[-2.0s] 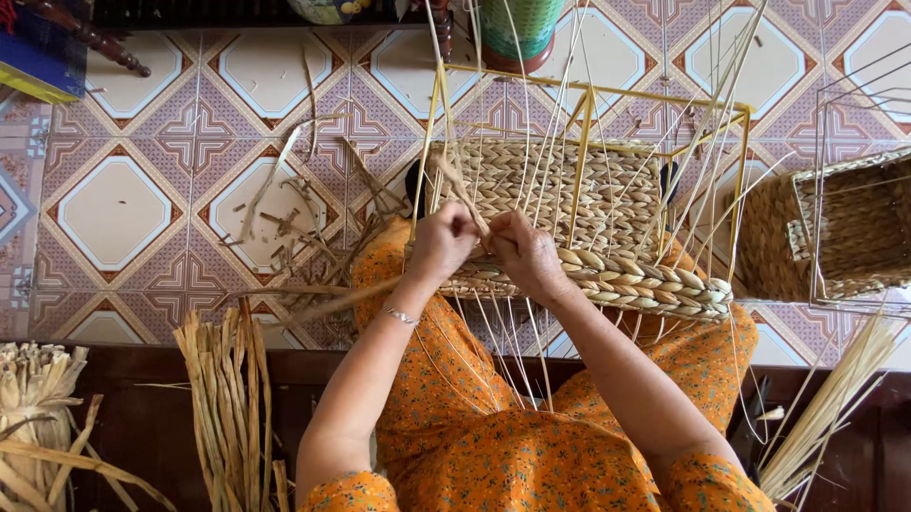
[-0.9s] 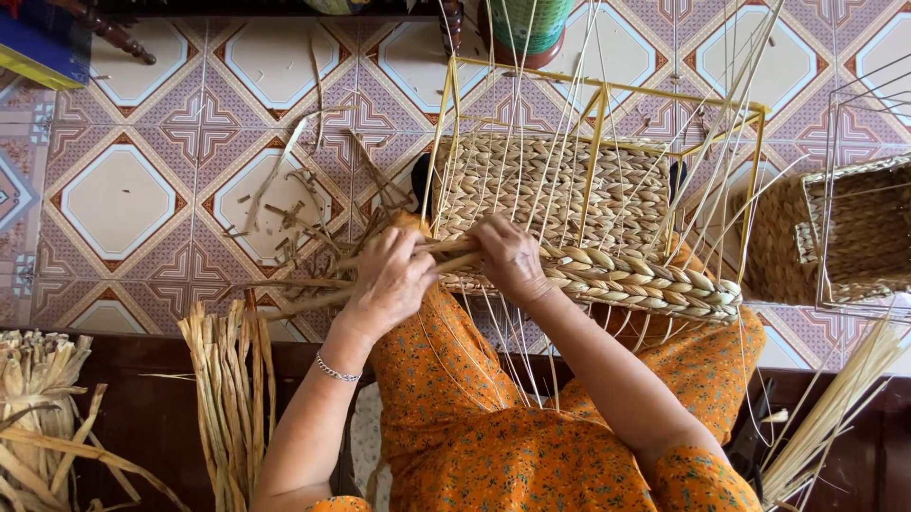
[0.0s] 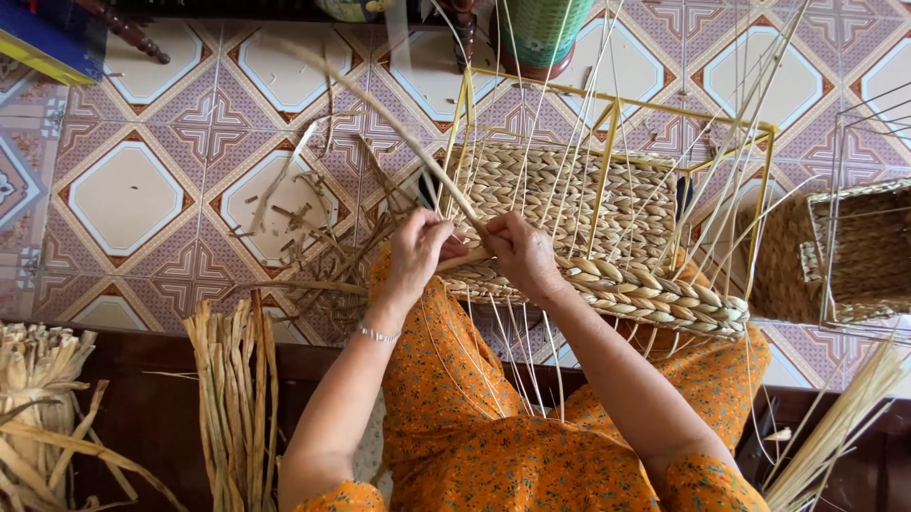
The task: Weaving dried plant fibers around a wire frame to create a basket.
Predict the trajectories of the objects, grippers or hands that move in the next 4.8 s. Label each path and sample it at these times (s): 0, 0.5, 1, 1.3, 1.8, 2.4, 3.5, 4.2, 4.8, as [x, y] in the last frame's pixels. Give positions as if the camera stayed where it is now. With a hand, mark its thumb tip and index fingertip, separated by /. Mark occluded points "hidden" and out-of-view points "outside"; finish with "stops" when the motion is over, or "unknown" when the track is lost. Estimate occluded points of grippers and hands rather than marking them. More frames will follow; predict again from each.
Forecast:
woven basket on yellow wire frame: [587, 216] [587, 215] [588, 213] [584, 212] [573, 201] [573, 206] [571, 212] [587, 211] [591, 217]
left hand: [448, 223]/[446, 231] [460, 228]/[457, 196] [437, 241]/[421, 236] [437, 242]/[424, 244] [432, 257]/[420, 264] [431, 269]/[421, 277] [438, 271]/[429, 270] [447, 291]/[437, 283] [465, 275]/[469, 258]
right hand: [489, 235]/[494, 230] [477, 239]/[482, 254] [479, 240]/[474, 244] [738, 266]/[748, 259] [719, 248]/[737, 233] [566, 290]/[584, 254] [576, 309]/[584, 261] [490, 247]/[494, 249] [476, 269]/[482, 268]

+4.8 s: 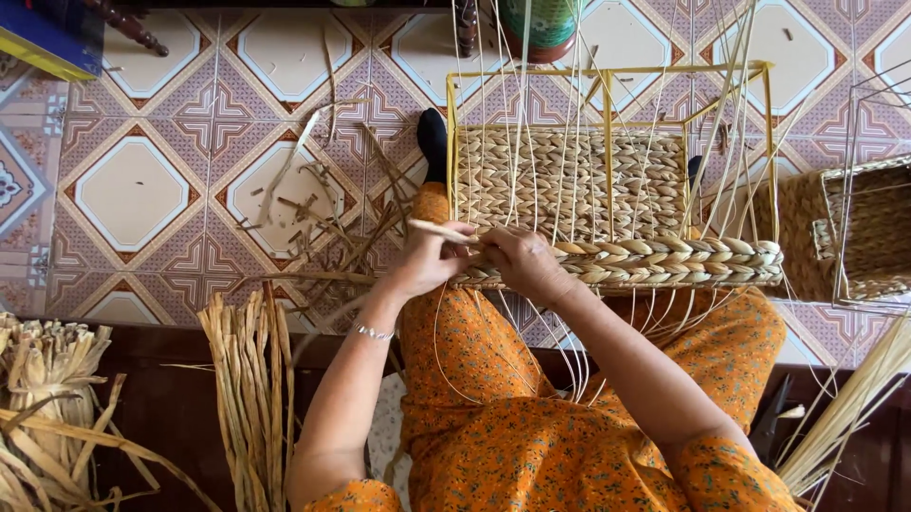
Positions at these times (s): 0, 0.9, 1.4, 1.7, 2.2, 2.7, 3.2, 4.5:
woven basket on yellow wire frame: [598, 192] [596, 187] [570, 202] [576, 195] [584, 188] [592, 183] stops
long tan dried fiber strand: hidden hidden hidden [272, 378] [308, 325] [335, 300] [333, 304] [373, 348]
left hand: [471, 255]/[475, 239] [447, 247]/[430, 247] [311, 270]/[313, 279] [279, 311]/[274, 309] [445, 242]/[442, 243] [474, 246]/[467, 246] [457, 279]/[458, 257] [416, 242]/[413, 250]
right hand: [483, 249]/[488, 249] [480, 247]/[476, 246] [477, 241]/[482, 241] [484, 240]/[487, 240] [487, 244]/[490, 240] [486, 248]/[490, 248] [478, 230]/[473, 218] [479, 235]/[481, 218]

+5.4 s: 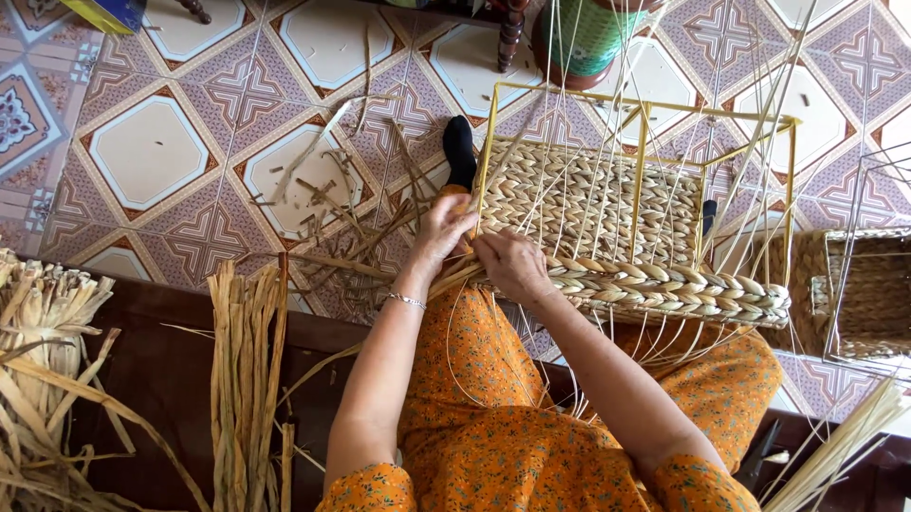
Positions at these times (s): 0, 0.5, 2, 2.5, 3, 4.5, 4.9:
long tan dried fiber strand: [356, 350] [433, 299] [341, 384] [356, 284] [269, 167] [492, 193] [575, 257]
left hand: [475, 213]/[467, 201] [401, 210]/[401, 209] [442, 272]/[435, 251] [470, 269]/[469, 257] [467, 229]/[461, 220] [479, 246]/[479, 246] [476, 234]/[466, 231]
right hand: [478, 248]/[484, 254] [488, 245]/[482, 229] [458, 232]/[465, 233] [479, 229]/[474, 226] [483, 226]/[483, 220] [523, 205]/[519, 211] [578, 288]/[582, 282]

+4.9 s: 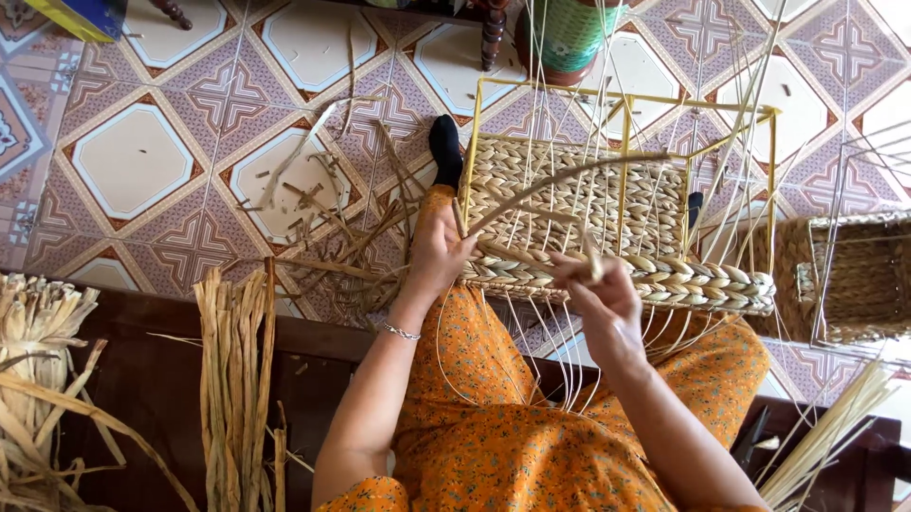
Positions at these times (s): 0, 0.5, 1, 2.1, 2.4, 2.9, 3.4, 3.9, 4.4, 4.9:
long tan dried fiber strand: [569, 256] [613, 337] [638, 323] [663, 336] [670, 343] [674, 354] [633, 240] [616, 303] [636, 294] [620, 289]
left hand: [471, 235]/[461, 232] [501, 234]/[494, 234] [494, 236]/[492, 241] [491, 243]/[486, 238] [483, 249]/[485, 247] [494, 227]/[493, 188] [499, 241]/[510, 241] [523, 262]/[498, 257] [522, 223]/[507, 241] [520, 236]/[509, 237]
right hand: [574, 286]/[578, 280] [631, 335]/[619, 323] [524, 242]/[516, 224] [496, 235]/[512, 234] [500, 244]/[523, 238] [527, 248]/[542, 248] [550, 232]/[563, 232] [546, 215]/[592, 196] [683, 239]/[688, 252] [653, 227]/[664, 195]

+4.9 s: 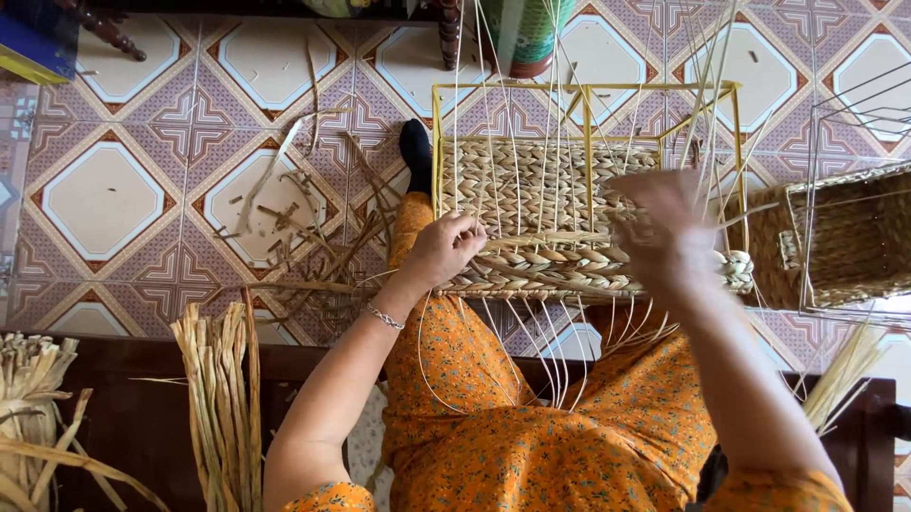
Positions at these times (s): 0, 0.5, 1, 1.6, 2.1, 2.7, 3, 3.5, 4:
long tan dried fiber strand: [591, 282] [608, 262] [614, 278] [579, 284] [568, 293] [569, 297] [555, 283] [561, 301] [570, 306]
left hand: [487, 239]/[478, 240] [473, 238]/[466, 240] [491, 233]/[497, 239] [486, 252]/[483, 248] [496, 249]/[495, 248] [501, 257]/[493, 253] [498, 231]/[486, 231] [500, 240]/[485, 256] [495, 234]/[494, 244]
right hand: [614, 218]/[620, 185] [493, 251]/[522, 245] [519, 263]/[523, 256] [511, 218]/[522, 215] [514, 224]/[525, 218] [520, 223]/[520, 210] [521, 230]/[523, 212] [515, 221]/[503, 195] [527, 232]/[530, 227]

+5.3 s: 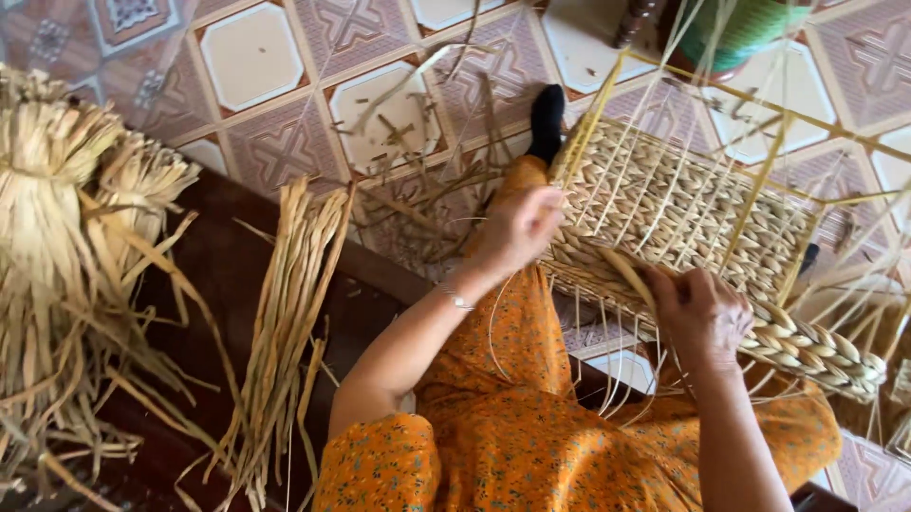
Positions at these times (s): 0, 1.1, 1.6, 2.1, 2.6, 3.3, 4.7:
woven basket on yellow wire frame: [697, 228] [734, 229] [739, 228] [757, 228] [754, 224] [743, 225] [745, 228]
long tan dried fiber strand: [633, 282] [681, 355] [683, 365] [482, 313] [638, 268] [834, 263] [683, 278]
long brown dried fiber strand: [463, 263] [685, 294] outside outside [888, 349] [886, 378] outside
left hand: [561, 212]/[560, 197] [595, 250]/[597, 250] [625, 239]/[618, 234] [629, 254]/[629, 248] [632, 216]/[645, 214] [663, 279]/[635, 263] [662, 244]/[663, 251]
right hand: [652, 272]/[679, 295] [831, 258]/[799, 259] [808, 271]/[796, 261] [626, 251]/[658, 259] [644, 287]/[666, 275] [702, 230]/[719, 240] [705, 280]/[721, 290]

